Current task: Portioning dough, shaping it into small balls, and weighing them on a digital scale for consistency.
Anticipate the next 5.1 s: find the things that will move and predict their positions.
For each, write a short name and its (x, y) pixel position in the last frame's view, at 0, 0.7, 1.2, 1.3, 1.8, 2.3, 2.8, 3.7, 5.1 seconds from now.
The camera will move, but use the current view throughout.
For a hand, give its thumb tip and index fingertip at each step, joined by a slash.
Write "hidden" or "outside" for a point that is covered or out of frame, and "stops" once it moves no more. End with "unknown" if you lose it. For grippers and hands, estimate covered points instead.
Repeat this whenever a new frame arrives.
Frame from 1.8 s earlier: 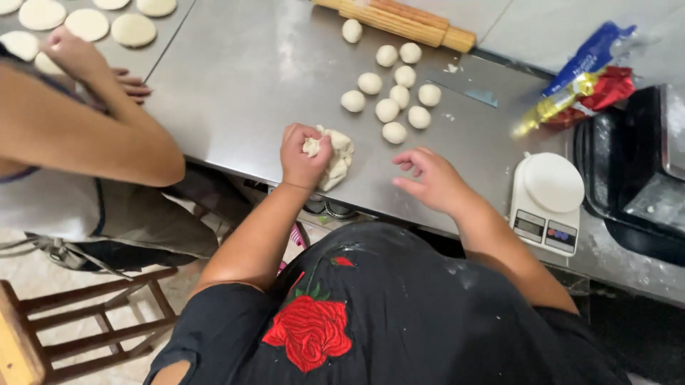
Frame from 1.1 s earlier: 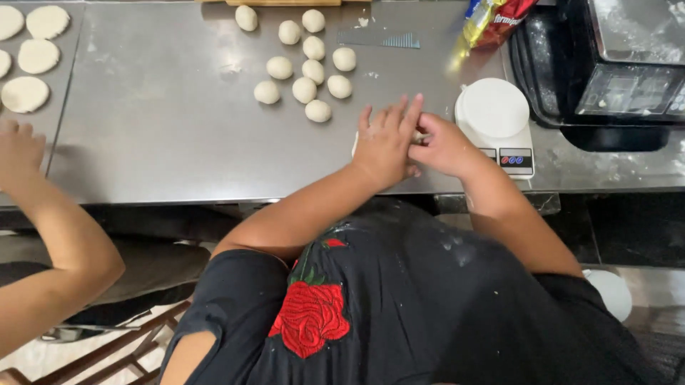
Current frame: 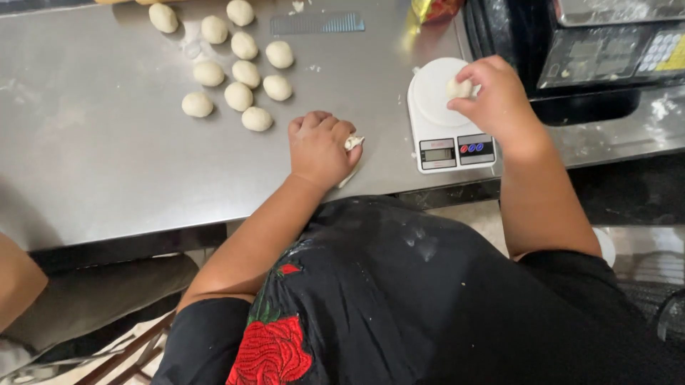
left hand: (353, 144)/(349, 136) (363, 142)/(349, 131) (359, 144)/(353, 106) (354, 147)/(349, 133) (365, 151)/(352, 133) (378, 164)/(353, 115) (366, 151)/(357, 134) (372, 155)/(352, 133) (361, 164)/(339, 137)
right hand: (451, 106)/(458, 81) (472, 89)/(477, 85) (351, 151)/(350, 139) (353, 159)/(354, 146) (472, 75)/(469, 69) (370, 132)/(375, 106) (357, 149)/(356, 144) (377, 136)/(376, 140) (456, 88)/(443, 90)

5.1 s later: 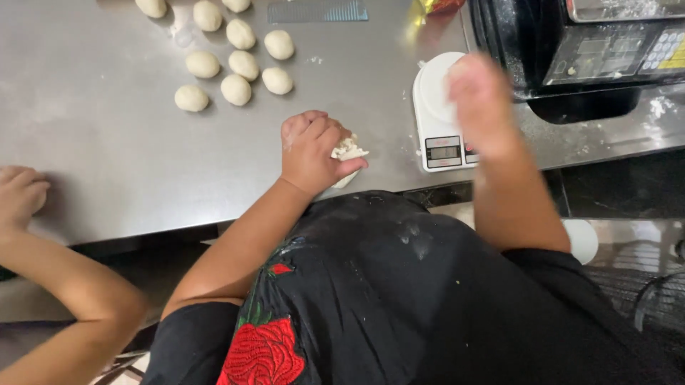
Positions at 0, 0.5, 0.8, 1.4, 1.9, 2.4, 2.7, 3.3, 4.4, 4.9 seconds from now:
large dough lump: (342, 157) (341, 160) (339, 159) (334, 157) (284, 180) (281, 183) stops
small dough portion: (466, 76) (466, 76) (466, 76) (461, 84) (380, 160) (350, 112) hidden hidden hidden hidden
left hand: (369, 166)/(346, 137) (368, 161)/(346, 139) (365, 161)/(348, 140) (366, 168)/(346, 153) (303, 178)/(282, 169) (290, 187)/(276, 171) (286, 186)/(273, 171) (282, 184)/(269, 171) (287, 179)/(274, 166) (286, 180)/(273, 168)
right hand: (467, 86)/(454, 88) (495, 71)/(495, 64) (512, 62)/(524, 63) (446, 97)/(451, 72) (376, 173)/(372, 153) (338, 113)/(348, 108) (333, 181)/(343, 172) (325, 181)/(331, 174) (320, 184)/(321, 170) (338, 179)/(342, 169)

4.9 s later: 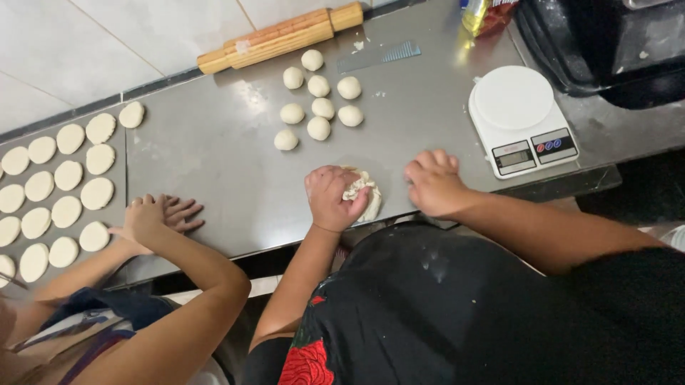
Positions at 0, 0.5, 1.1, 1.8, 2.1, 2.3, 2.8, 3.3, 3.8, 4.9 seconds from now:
small dough portion: hidden (424, 174) (424, 162) (424, 157) (424, 159) (425, 156) (424, 159) (424, 160) (427, 158) (426, 153)
small dough ball: (349, 88) (349, 88) (349, 88) (342, 97) (333, 100) (324, 98) (225, 105) (208, 110) stops
small dough ball: (292, 113) (292, 113) (292, 113) (292, 113) (292, 113) (289, 112) (248, 119) (213, 125) (181, 131) (181, 131)
small dough ball: (350, 115) (350, 115) (350, 115) (347, 119) (339, 121) (330, 122) (235, 146) stops
left hand: (371, 187)/(359, 179) (369, 188)/(358, 179) (357, 132)/(351, 115) (353, 130)/(353, 107) (340, 131)/(342, 108) (324, 131)/(331, 110) (226, 124)/(217, 111) (208, 144)/(187, 130) (324, 74)/(315, 48) (281, 73)/(286, 65)
right hand: (412, 190)/(414, 180) (419, 187)/(421, 174) (417, 166)/(417, 154) (417, 165)/(419, 153) (417, 165)/(419, 152) (418, 165)/(420, 151) (417, 167)/(419, 154) (415, 167)/(418, 154) (420, 167)/(420, 156) (422, 158)/(416, 151)

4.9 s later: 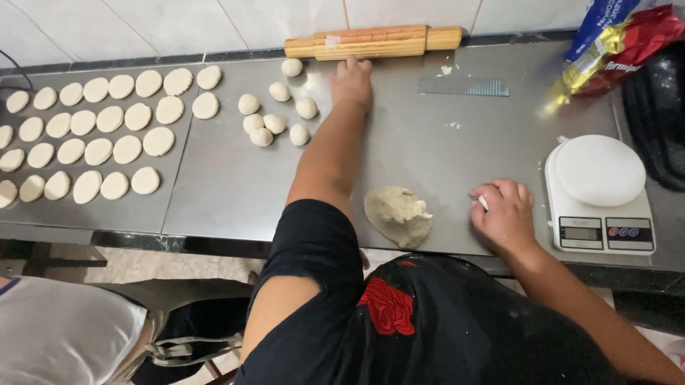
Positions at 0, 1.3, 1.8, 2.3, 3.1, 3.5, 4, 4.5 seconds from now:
small dough portion: (484, 202) (447, 188) (485, 220) (460, 223) (452, 170) (466, 200) (363, 116) (344, 122)
left hand: (360, 79)/(367, 72) (349, 224)/(342, 217) (349, 225)/(344, 222) (346, 224)/(343, 222) (344, 224)/(342, 223) (343, 224)/(340, 223) (338, 225)/(337, 223) (351, 231)/(338, 210)
right hand: (478, 205)/(474, 196) (432, 197)/(434, 178) (476, 236)/(480, 210) (453, 232)/(445, 220) (439, 175)/(443, 153) (467, 216)/(455, 192) (353, 104)/(359, 104) (403, 228)/(409, 198)

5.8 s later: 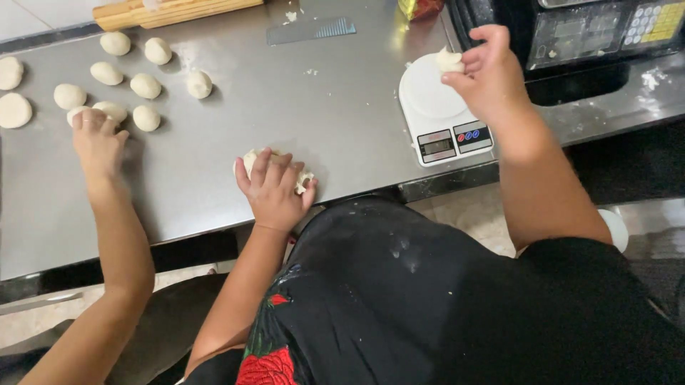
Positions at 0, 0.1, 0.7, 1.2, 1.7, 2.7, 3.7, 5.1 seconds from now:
large dough lump: (274, 171) (272, 171) (275, 158) (294, 144) (292, 149) (294, 149) (287, 146) (292, 149)
small dough portion: (449, 61) (457, 58) (446, 76) stops
left hand: (313, 176)/(300, 167) (311, 175)/(299, 165) (291, 151)/(283, 151) (327, 156)/(314, 109) (336, 149)/(320, 140) (335, 151)/(321, 141) (336, 153)/(316, 131) (335, 152)/(316, 140)
right hand: (443, 77)/(474, 36) (449, 74)/(466, 54) (436, 49)/(440, 49) (325, 156)/(327, 142) (383, 96)/(384, 94) (504, 59)/(501, 59) (318, 162)/(327, 146) (482, 73)/(477, 66)

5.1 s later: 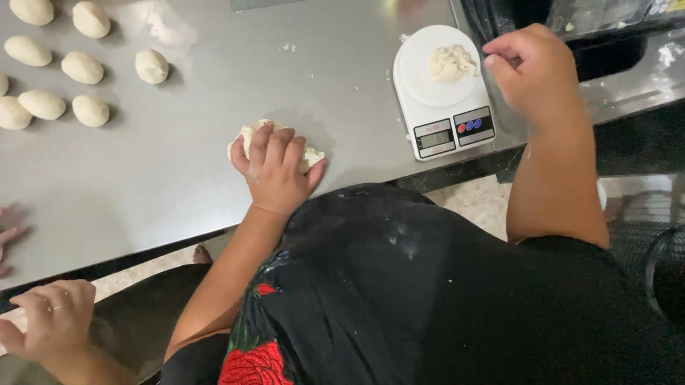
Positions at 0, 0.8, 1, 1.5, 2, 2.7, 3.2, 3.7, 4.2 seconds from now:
large dough lump: (274, 149) (264, 146) (272, 148) (269, 154) (201, 179) (203, 190) (200, 194) (195, 199) (200, 195)
small dough portion: (452, 63) (452, 63) (452, 63) (437, 66) (359, 142) (326, 113) hidden hidden hidden
left hand: (324, 154)/(301, 141) (323, 153)/(296, 137) (325, 157)/(297, 139) (317, 157)/(295, 152) (216, 182)/(198, 198) (232, 203)/(215, 203) (230, 208)/(215, 205) (225, 213)/(213, 208) (231, 207)/(215, 203)
right hand: (494, 60)/(488, 50) (299, 160)/(309, 141) (327, 133)/(340, 128) (426, 72)/(437, 53) (360, 144)/(346, 142) (323, 104)/(330, 95) (278, 101)/(287, 89) (245, 152)/(240, 124) (291, 185)/(296, 167)

